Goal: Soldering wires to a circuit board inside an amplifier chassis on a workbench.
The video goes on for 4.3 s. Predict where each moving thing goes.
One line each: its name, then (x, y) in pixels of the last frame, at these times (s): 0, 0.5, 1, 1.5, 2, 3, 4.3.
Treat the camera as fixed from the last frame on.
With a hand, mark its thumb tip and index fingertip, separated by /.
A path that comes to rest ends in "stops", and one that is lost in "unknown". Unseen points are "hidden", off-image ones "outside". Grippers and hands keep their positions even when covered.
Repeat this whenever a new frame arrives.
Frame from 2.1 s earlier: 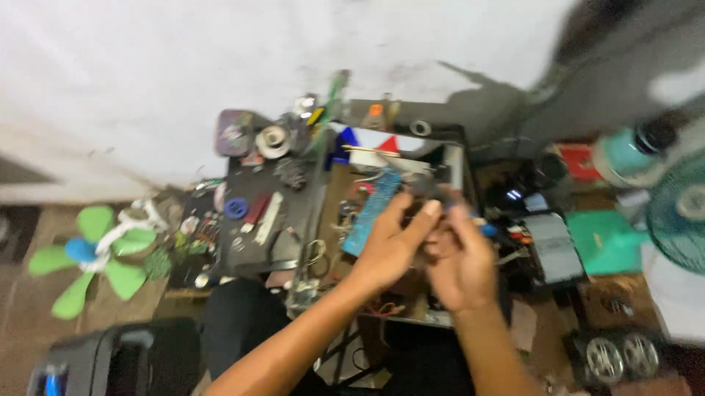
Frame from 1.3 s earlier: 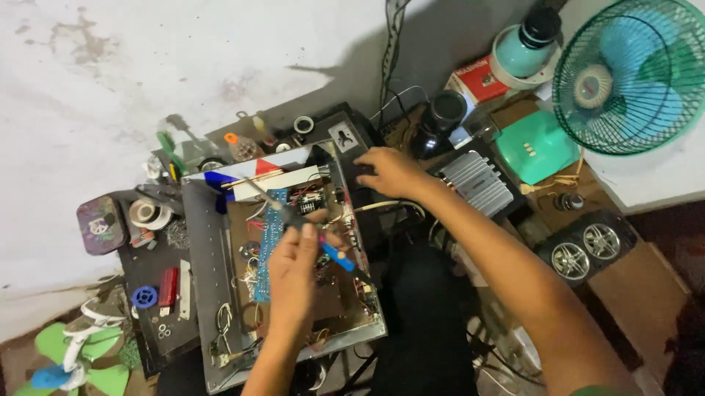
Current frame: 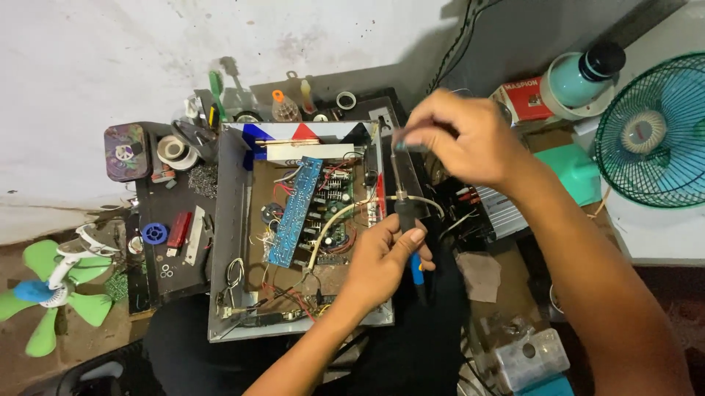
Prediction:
small folded piece of sandpaper: (408, 141) (418, 124) (407, 145) (416, 126) (399, 138) (411, 139) (401, 137)
left hand: (424, 229)/(430, 238) (420, 232)/(433, 236) (423, 233)/(439, 237) (431, 234)/(431, 238) (431, 237)/(421, 236) (418, 230)/(422, 215) (415, 228)/(422, 216)
right hand: (407, 138)/(410, 133) (410, 118)/(415, 117) (398, 141)/(402, 138) (412, 126)/(418, 123) (406, 140)/(412, 135) (409, 135)/(415, 128) (398, 137)/(403, 136)

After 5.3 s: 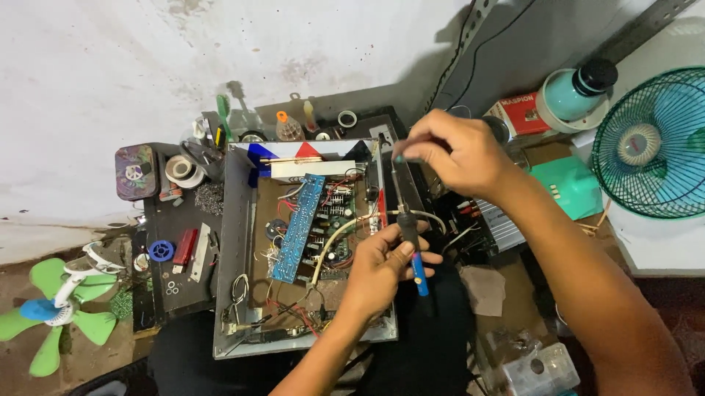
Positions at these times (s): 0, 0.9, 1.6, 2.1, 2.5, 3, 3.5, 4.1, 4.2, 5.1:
blue-handled soldering iron: (411, 239) (412, 241) (413, 242) (412, 242) (413, 242) (416, 241) (415, 243) (416, 240) (416, 240) (398, 219)
small folded piece of sandpaper: (403, 152) (397, 154) (399, 146) (394, 161) (397, 146) (394, 159) (395, 144) (394, 139) (386, 161) hidden
left hand: (411, 241)/(423, 224) (411, 242)/(425, 226) (410, 241)/(429, 225) (411, 241)/(430, 227) (410, 241)/(430, 224) (420, 246)/(427, 233) (428, 249)/(419, 240) (425, 247)/(410, 243) (426, 244)/(410, 242) (412, 225)/(394, 213)
right hand: (400, 149)/(407, 146) (391, 154)/(396, 150) (395, 146)/(402, 143) (392, 160)/(396, 158) (398, 149)/(403, 143) (400, 160)/(399, 158) (403, 144)/(407, 140) (402, 144)/(409, 136) (388, 165)/(392, 161) (398, 177)/(398, 173)

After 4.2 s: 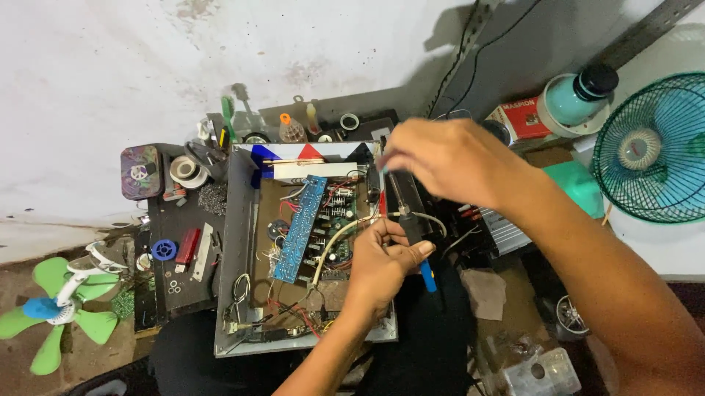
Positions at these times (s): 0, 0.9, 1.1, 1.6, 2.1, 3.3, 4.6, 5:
blue-handled soldering iron: (415, 240) (398, 219) (392, 220) (381, 216) (405, 236) (426, 207) (342, 191) (323, 190)
left hand: (426, 244)/(410, 242) (412, 225)/(394, 213) (408, 229)/(393, 219) (394, 222)/(382, 216) (403, 260)/(384, 250) (254, 260)/(254, 258) (265, 248)/(271, 241) (251, 237)/(256, 252)
right hand: (388, 165)/(392, 162) (399, 179)/(399, 175) (404, 176)/(402, 171) (411, 294)/(405, 304) (440, 250)/(425, 222) (438, 208)/(423, 196) (339, 182)/(336, 193) (315, 182)/(320, 188)

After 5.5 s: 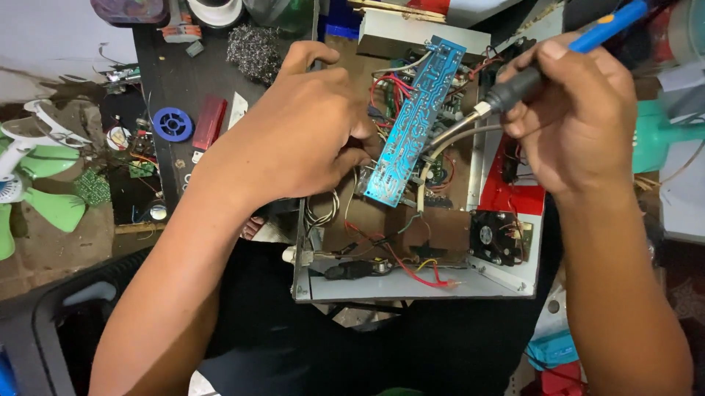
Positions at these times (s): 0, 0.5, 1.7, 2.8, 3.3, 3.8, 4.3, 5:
blue-handled soldering iron: (538, 75) (543, 75) (552, 67) (536, 65) (530, 69) (561, 50) (499, 79) (480, 85)
left hand: (352, 145)/(350, 165) (358, 144)/(365, 161) (351, 146)/(350, 165) (363, 148)/(350, 164) (356, 147)/(353, 169) (352, 146)/(359, 166) (355, 150)/(357, 167) (350, 148)/(341, 172)
right hand: (542, 53)/(530, 67) (551, 57)/(531, 68) (565, 48)/(539, 57) (547, 45)/(522, 58) (540, 47)/(516, 60) (583, 25)/(550, 37) (504, 57)/(492, 68) (481, 65)/(480, 72)

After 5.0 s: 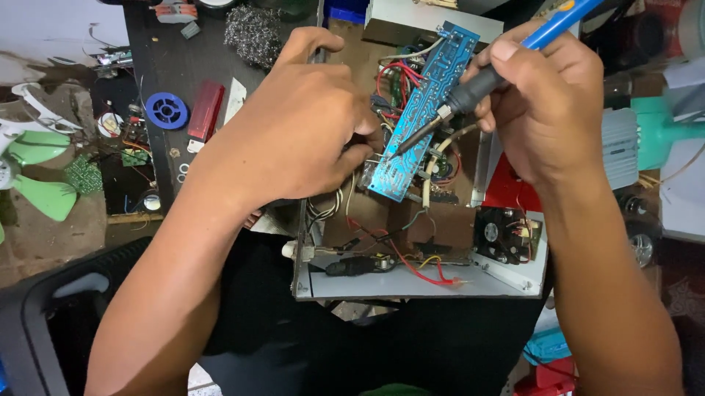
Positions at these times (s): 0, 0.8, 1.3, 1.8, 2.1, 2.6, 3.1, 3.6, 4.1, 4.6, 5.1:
blue-handled soldering iron: (496, 73) (490, 72) (490, 72) (489, 73) (488, 73) (510, 68) (554, 62) (546, 62) (506, 74) (497, 76) (494, 76)
left hand: (356, 137)/(346, 162) (354, 132)/(325, 157) (354, 130)/(328, 158) (349, 127)/(324, 157) (349, 129)/(324, 157) (351, 130)/(326, 158) (358, 137)/(346, 165) (358, 133)/(343, 166) (357, 133)/(347, 166) (354, 133)/(340, 163) (353, 130)/(330, 163)
right hand: (499, 50)/(497, 58) (491, 50)/(485, 59) (490, 50)/(490, 57) (490, 51)/(492, 55) (489, 50)/(489, 57) (519, 46)/(507, 56) (572, 39)/(558, 48) (562, 38)/(546, 51) (506, 52)/(500, 64) (498, 51)/(497, 66) (492, 51)/(490, 64)

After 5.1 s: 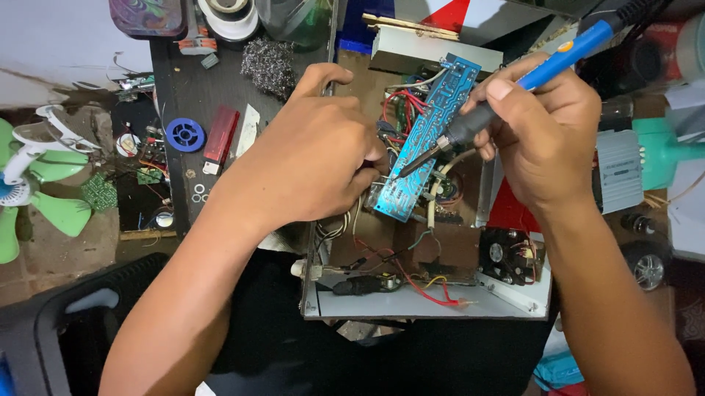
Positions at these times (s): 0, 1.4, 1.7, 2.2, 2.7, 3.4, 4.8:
blue-handled soldering iron: (493, 107) (493, 105) (493, 104) (493, 105) (499, 103) (521, 102) (691, 63)
left hand: (360, 156)/(339, 187) (356, 158)/(334, 187) (358, 157)/(336, 188) (359, 161)/(340, 187) (358, 159)/(337, 187) (362, 160)/(344, 191) (359, 178)/(382, 173)
right hand: (491, 84)/(490, 96) (489, 82)/(487, 95) (491, 81)/(489, 95) (491, 83)/(493, 93) (499, 81)/(496, 94) (523, 85)/(509, 95) outside/(681, 56)

